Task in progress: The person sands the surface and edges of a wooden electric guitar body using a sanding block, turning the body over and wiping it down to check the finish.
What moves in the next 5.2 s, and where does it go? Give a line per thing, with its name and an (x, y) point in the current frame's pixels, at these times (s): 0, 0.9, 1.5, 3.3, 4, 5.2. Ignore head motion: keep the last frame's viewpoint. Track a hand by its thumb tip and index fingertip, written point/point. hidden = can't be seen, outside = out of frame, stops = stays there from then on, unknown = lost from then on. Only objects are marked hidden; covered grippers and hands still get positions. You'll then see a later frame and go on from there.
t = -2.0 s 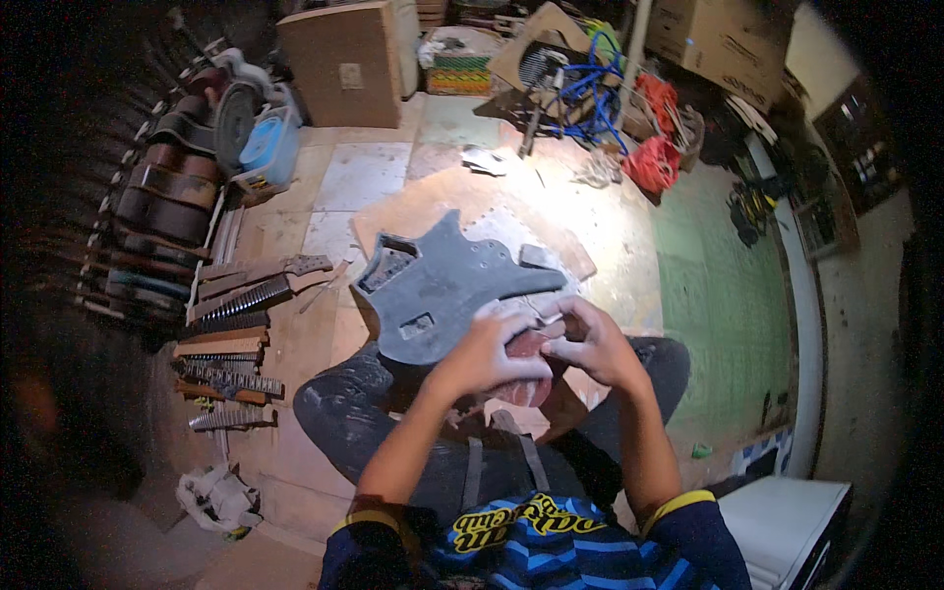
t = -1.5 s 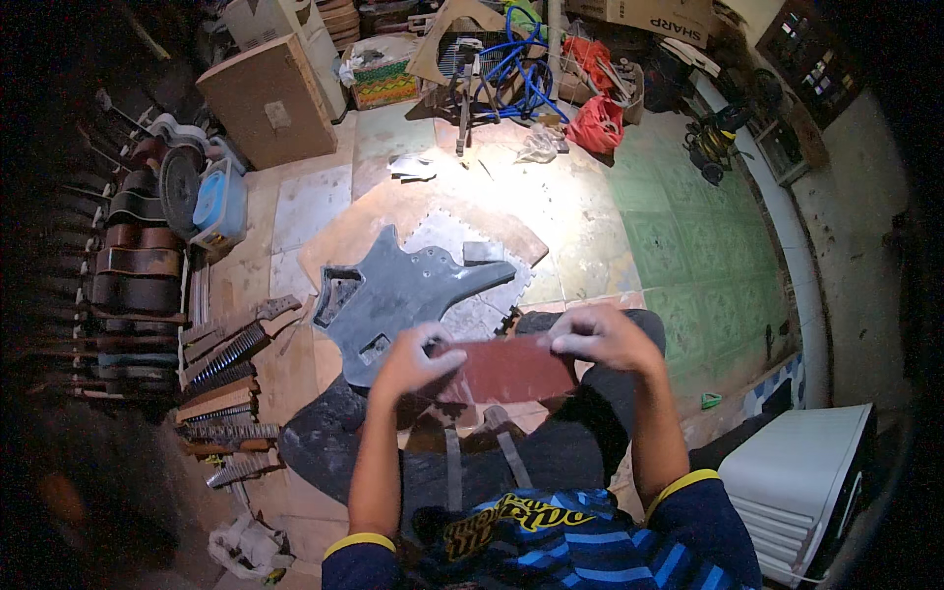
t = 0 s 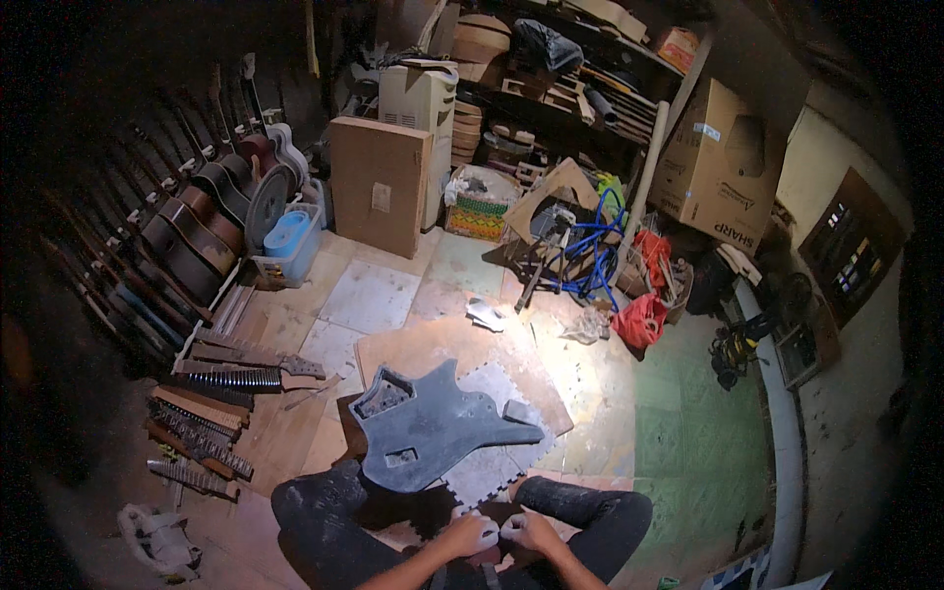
reddish-brown sandpaper: (491, 552) (499, 540) (503, 537) (535, 529) (514, 458) hidden
left hand: (495, 536)/(491, 535) (488, 537)/(489, 534) (485, 533)/(487, 530) (521, 524)/(523, 517) (497, 474)/(498, 464) (451, 387)/(420, 376)
right hand: (502, 534)/(508, 534) (501, 532)/(509, 532) (497, 526)/(504, 528) (597, 410)/(592, 420) (531, 421)/(519, 427) (528, 443)/(527, 443)

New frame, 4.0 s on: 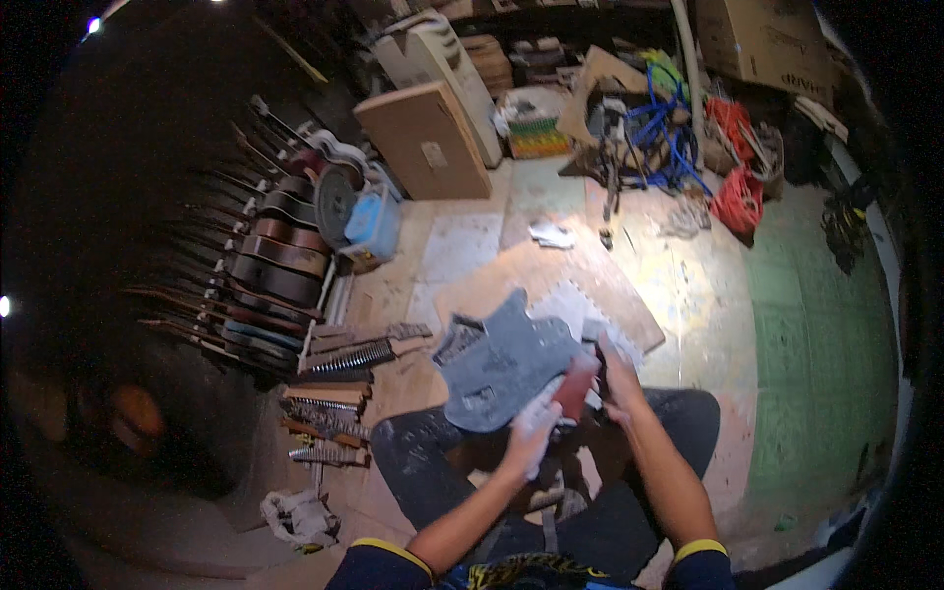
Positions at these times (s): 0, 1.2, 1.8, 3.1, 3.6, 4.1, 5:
dark gray electric guitar body: (504, 364) (526, 363) (513, 365) (539, 371) (488, 414) (503, 418) (507, 359)
left hand: (555, 406)/(560, 395) (528, 315)/(499, 311) (516, 307)/(494, 301) (558, 418)/(519, 401) (528, 357)/(492, 287) (534, 364)/(517, 337) (437, 341)/(446, 342)
right hand: (592, 342)/(582, 350) (622, 361)/(624, 361) (624, 345)/(623, 346) (577, 231)/(573, 229) (506, 309)/(504, 290) (630, 445)/(631, 394) (568, 419)/(562, 388)

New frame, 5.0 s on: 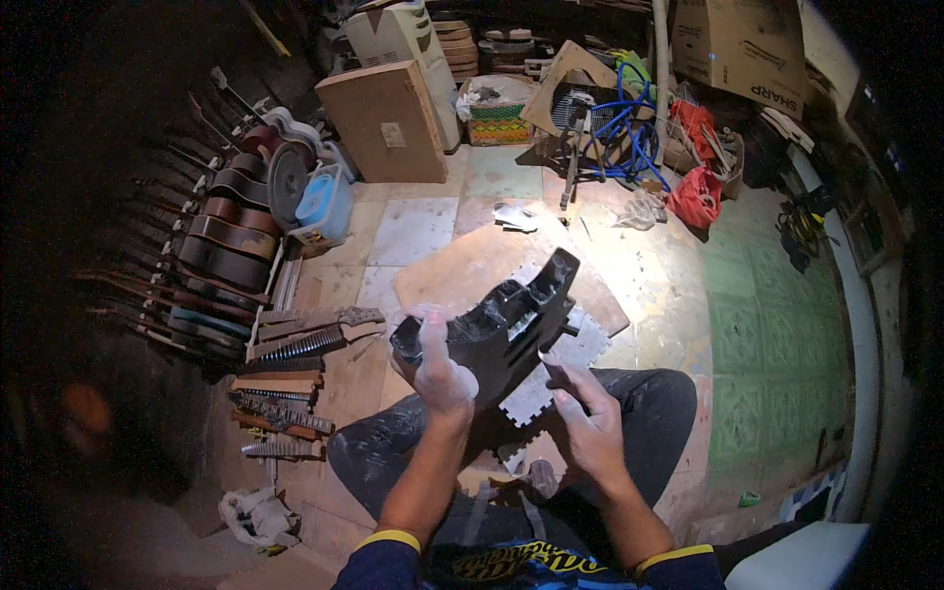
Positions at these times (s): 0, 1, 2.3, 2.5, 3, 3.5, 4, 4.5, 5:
dark gray electric guitar body: (494, 336) (547, 320) (555, 321) (558, 320) (564, 316) (564, 311) (539, 317) (505, 343) (506, 347)
reddish-brown sandpaper: (561, 378) (536, 338) (527, 359) (532, 357) (552, 324) (531, 353) (543, 368) (555, 367) (554, 360)
left hand: (424, 317)/(433, 319) (490, 339)/(500, 323) (478, 349)/(482, 316) (487, 348)/(492, 314) (493, 339)/(498, 297) (502, 332)/(551, 325) (483, 338)/(557, 326) (499, 365)/(567, 336) (526, 384)/(578, 347)
right hand: (560, 394)/(551, 364) (529, 367)/(533, 316) (540, 374)/(525, 324) (546, 370)/(532, 322) (564, 369)/(544, 313) (557, 401)/(526, 341) (584, 411)/(522, 362) (589, 394)/(533, 362) (593, 398)/(534, 361)

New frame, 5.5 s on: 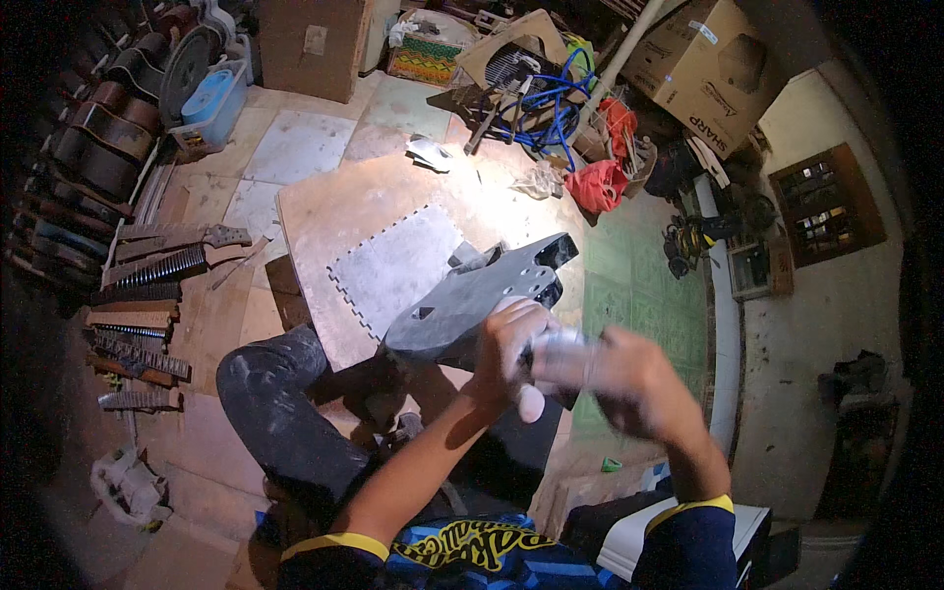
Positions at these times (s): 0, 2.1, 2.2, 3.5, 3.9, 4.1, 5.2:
dark gray electric guitar body: (472, 305) (493, 281) (495, 279) (520, 276) (526, 272) (526, 280) (494, 275)
reddish-brown sandpaper: (558, 361) (543, 362) (543, 362) (510, 347) (504, 338) (517, 353) (485, 324)
left hand: (548, 414)/(544, 328) (472, 284)/(519, 310) (477, 283)/(521, 309) (422, 291)/(499, 302) (428, 304)/(495, 300) (432, 304)/(493, 307) (445, 265)/(448, 289)
right hand: (596, 378)/(545, 360) (547, 417)/(524, 353) (549, 415)/(526, 353) (527, 413)/(515, 344) (512, 397)/(512, 326) (526, 401)/(514, 340) (494, 378)/(476, 315)

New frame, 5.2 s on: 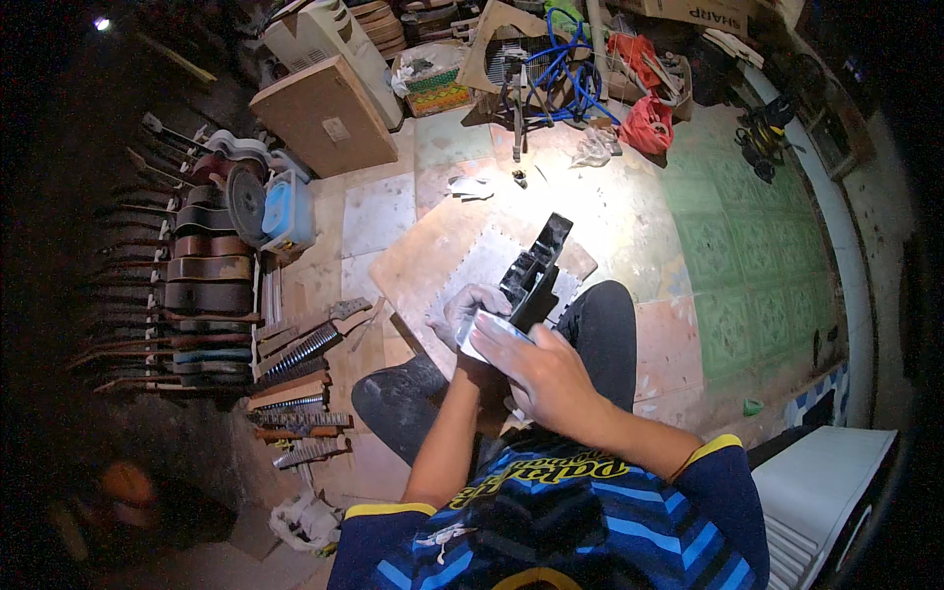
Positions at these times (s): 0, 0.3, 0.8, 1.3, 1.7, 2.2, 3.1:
reddish-brown sandpaper: (490, 339) (498, 342) (482, 329) (473, 326) (511, 306) (507, 308) (487, 332)
left hand: (478, 295)/(494, 308) (483, 296)/(495, 309) (484, 293)/(493, 305) (478, 302)/(487, 309) (472, 353)/(463, 330) (461, 330)/(455, 320) (457, 334)/(450, 325)
right hand: (514, 373)/(475, 337) (523, 377)/(484, 340) (510, 357)/(467, 319) (515, 382)/(472, 345) (529, 335)/(501, 300) (524, 340)/(499, 303) (516, 361)/(475, 328)

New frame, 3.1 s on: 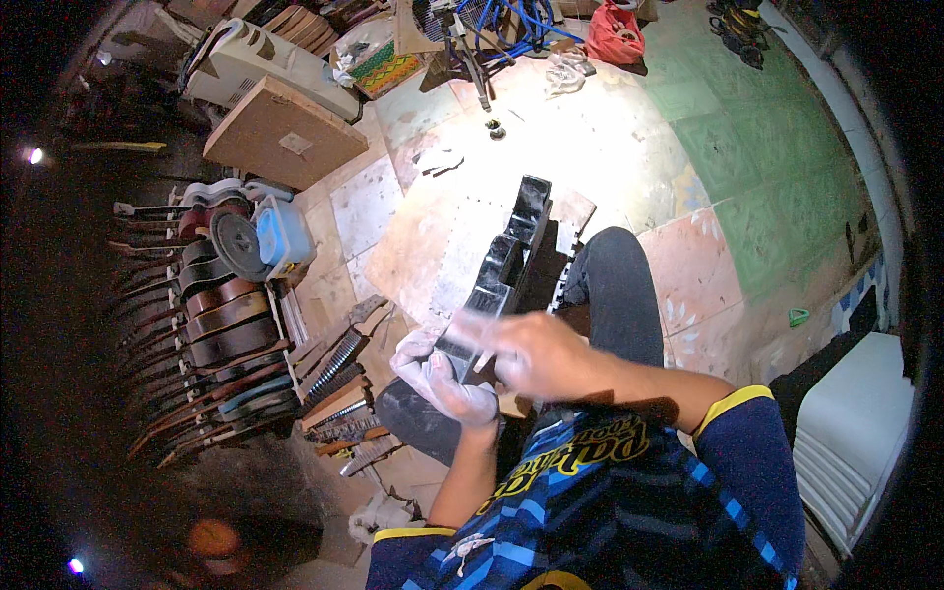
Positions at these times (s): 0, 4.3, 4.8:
reddish-brown sandpaper: (475, 333) (502, 319) (500, 307)
right hand: (515, 357)/(461, 332) (533, 350)/(489, 318) (532, 340)/(485, 314)

